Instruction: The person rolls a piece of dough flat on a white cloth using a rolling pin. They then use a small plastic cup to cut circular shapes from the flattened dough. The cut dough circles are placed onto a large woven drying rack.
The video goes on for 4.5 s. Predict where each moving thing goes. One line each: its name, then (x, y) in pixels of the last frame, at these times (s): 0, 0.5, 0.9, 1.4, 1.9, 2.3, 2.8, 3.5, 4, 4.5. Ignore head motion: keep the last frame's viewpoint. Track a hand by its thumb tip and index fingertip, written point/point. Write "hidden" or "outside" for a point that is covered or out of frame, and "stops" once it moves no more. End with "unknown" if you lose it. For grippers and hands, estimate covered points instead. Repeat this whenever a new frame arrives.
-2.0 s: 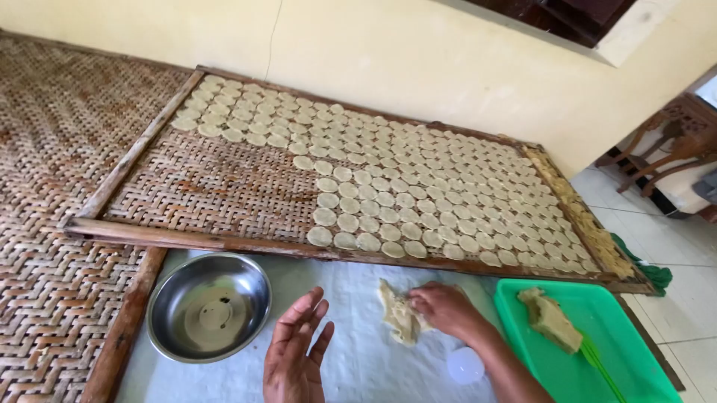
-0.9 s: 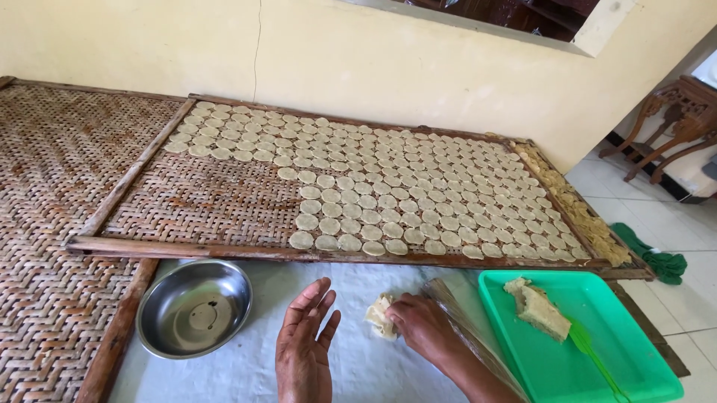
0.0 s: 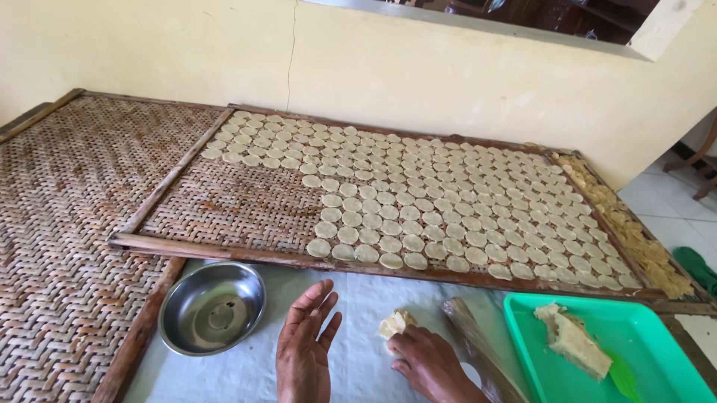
small piece of pale dough: (394, 329) (397, 323) (398, 325) (376, 346) (367, 355) stops
left hand: (313, 312)/(319, 288) (313, 312)/(320, 288) (314, 313)/(322, 289) (318, 316)/(325, 291) (322, 317)/(330, 295) (385, 353)/(392, 341) (396, 363)/(398, 349) (397, 365)/(398, 353) (354, 326)/(371, 340) (356, 327)/(368, 326)
right hand: (393, 367)/(396, 351) (411, 329)/(418, 318) (424, 319)/(411, 302) (401, 338)/(387, 325) (389, 340)/(384, 326) (405, 332)/(401, 318) (409, 333)/(402, 320) (408, 338)/(401, 323) (485, 336)/(487, 314) (452, 385)/(439, 353)

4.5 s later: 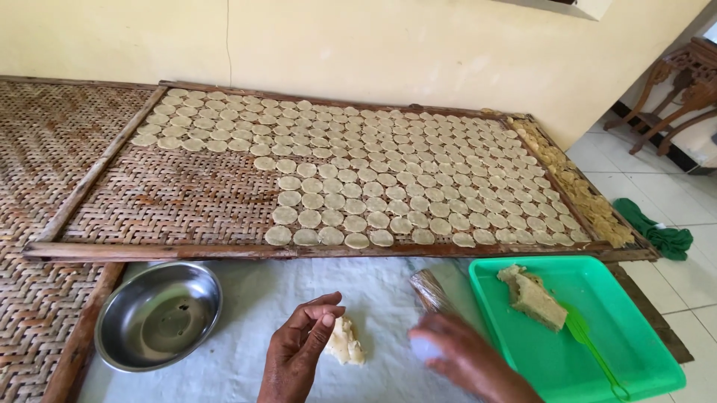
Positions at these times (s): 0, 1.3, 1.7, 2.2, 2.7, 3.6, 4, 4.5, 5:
small piece of pale dough: (344, 341) (344, 341) (353, 338) (348, 350) (342, 342) (344, 317) (343, 343) (352, 344) (355, 335)
plastic-wrapped wooden rolling pin: (460, 332) (379, 329) (374, 323) (372, 360) (367, 384) (366, 333) (365, 380) (360, 312) (356, 311)
small translucent plastic cup: (426, 345) (450, 269) stops
left hand: (329, 315)/(341, 312) (333, 295)/(329, 261) (327, 299)/(319, 262) (330, 380)/(321, 326) outside/(315, 344) (324, 314)/(306, 279) (322, 390)/(303, 343) (315, 258)/(311, 221) (314, 283)/(305, 242)
right hand: (430, 358)/(416, 328) (359, 347)/(341, 302) (350, 296)/(354, 272) (360, 382)/(361, 323) outside/(374, 350) (364, 324)/(363, 284) (372, 387)/(380, 328) (361, 265)/(363, 233) (355, 276)/(354, 244)

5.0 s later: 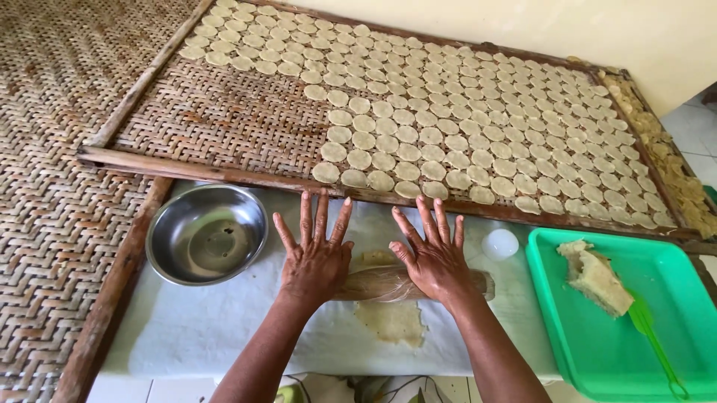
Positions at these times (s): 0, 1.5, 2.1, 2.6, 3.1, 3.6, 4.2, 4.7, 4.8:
small piece of pale dough: (389, 307) (397, 295) (392, 309) (397, 359) (391, 344) (384, 356) (388, 370) (382, 358) (385, 362)
plastic-wrapped wooden rolling pin: (392, 283) (390, 267) (402, 298) (403, 345) (401, 308) (411, 272) (388, 280) (383, 278) (381, 277)
left hand: (351, 247)/(347, 203) (336, 239)/(328, 200) (362, 293)/(344, 253) (360, 376)/(356, 322) (362, 295)/(351, 253) (353, 313)/(352, 263) (328, 326)/(318, 272) (323, 328)/(315, 270) (322, 328)/(313, 270)
right hand: (395, 246)/(397, 211) (382, 229)/(376, 194) (397, 288)/(401, 245) (417, 369)/(431, 309) (416, 301)/(417, 264) (399, 371)/(396, 349) (402, 367)/(391, 351) (398, 333)/(396, 327) (395, 325)/(394, 319)

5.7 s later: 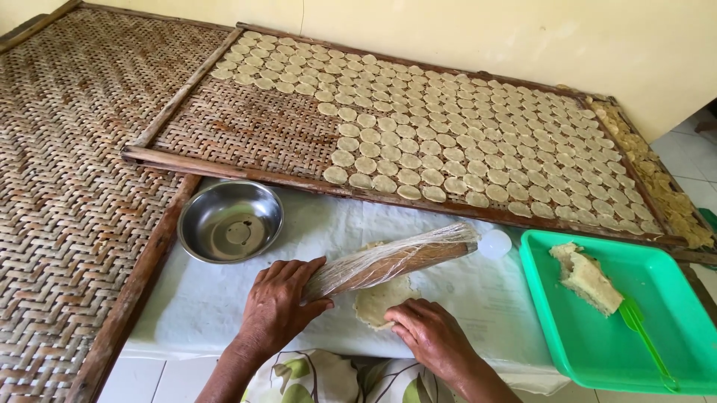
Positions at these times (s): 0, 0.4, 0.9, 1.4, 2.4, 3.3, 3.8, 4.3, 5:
small piece of pale dough: (383, 297) (385, 293) (395, 268) (395, 268) (391, 263) (391, 250) (384, 272) (376, 269) (385, 288)
plastic-wrapped wooden rolling pin: (383, 262) (381, 259) (378, 263) (387, 298) (392, 296) (389, 279) (386, 312) (385, 319) (389, 324)
left hand: (330, 308)/(322, 254) (329, 307)/(321, 254) (325, 305)/(318, 254) (350, 319)/(356, 275) (354, 278)/(344, 239) (355, 264)/(339, 235) (342, 328)/(340, 280) (330, 326)/(340, 286) (330, 330)/(344, 296)
right hand: (393, 331)/(390, 318) (394, 290)/(392, 280) (424, 295)/(401, 273) (423, 281)/(420, 263) (423, 276)/(424, 246) (414, 257)/(413, 230) (417, 293)/(418, 260) (380, 258)/(384, 242) (401, 348)/(402, 300)

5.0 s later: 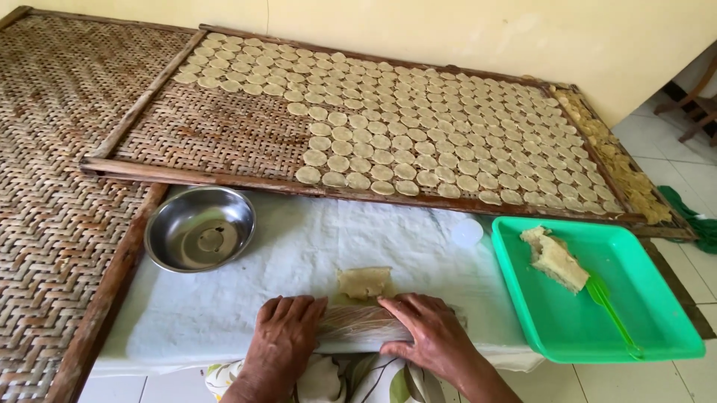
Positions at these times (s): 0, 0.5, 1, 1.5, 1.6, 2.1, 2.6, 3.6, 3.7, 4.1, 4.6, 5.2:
small piece of pale dough: (365, 287) (371, 299) (372, 294) (372, 299) (375, 298) (379, 291) (371, 285) (370, 293) (368, 292) (368, 289) (367, 288) (371, 267)
plastic-wrapped wooden rolling pin: (370, 322) (376, 288) (377, 279) (377, 286) (374, 274) (383, 281) (380, 312) (369, 281) (369, 284) (362, 311) (368, 300) (375, 281)
left hand: (311, 332)/(324, 297) (330, 306)/(337, 256) (338, 266)/(323, 237) (338, 273)/(321, 240) (339, 245)/(333, 212) (350, 275)/(333, 246) (350, 336)/(337, 286) (328, 276)/(313, 243) (327, 284)/(312, 249) (324, 331)/(316, 285) (319, 316)/(327, 262) (355, 267)/(345, 225)
right hand: (382, 345)/(382, 297) (390, 311)/(391, 266) (392, 266)/(392, 244) (393, 272)/(393, 244) (389, 248)/(387, 224) (403, 262)/(400, 239) (411, 312)/(413, 274) (381, 268)/(382, 240) (382, 275)/(384, 246) (395, 316)/(391, 279) (398, 327)/(389, 278) (400, 273)/(396, 243)

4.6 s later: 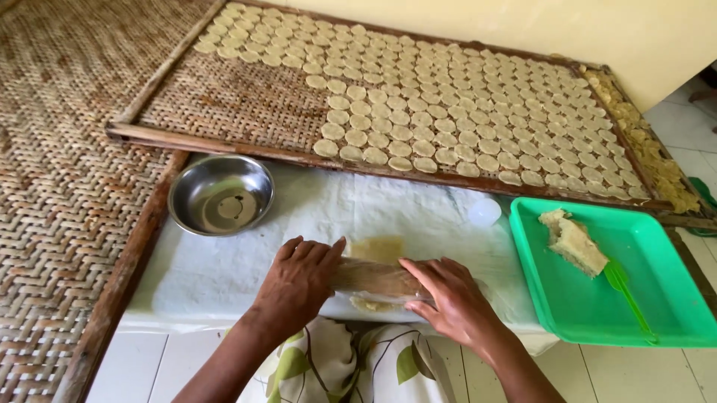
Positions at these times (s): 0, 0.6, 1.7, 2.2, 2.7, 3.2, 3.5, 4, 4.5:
small piece of pale dough: (378, 269) (383, 248) (385, 257) (380, 272) (383, 284) (368, 271) (364, 270) (377, 258) (384, 261)
plastic-wrapped wooden rolling pin: (379, 280) (386, 262) (390, 274) (386, 303) (367, 241) (362, 231) (364, 226) (377, 284) (386, 246)
left hand: (330, 294)/(339, 241) (367, 247)/(358, 205) (354, 262)/(341, 227) (345, 319)/(344, 264) (321, 278)/(308, 234) (316, 273)/(301, 230) (315, 268)/(299, 223) (340, 303)/(342, 253) (364, 218)/(346, 177)
right hand: (408, 308)/(400, 259) (412, 255)/(408, 224) (407, 263)/(408, 233) (410, 311)/(414, 265) (375, 341)/(365, 313) (378, 286)/(375, 279) (374, 272)/(374, 259) (413, 268)/(411, 247) (402, 217)/(397, 202)

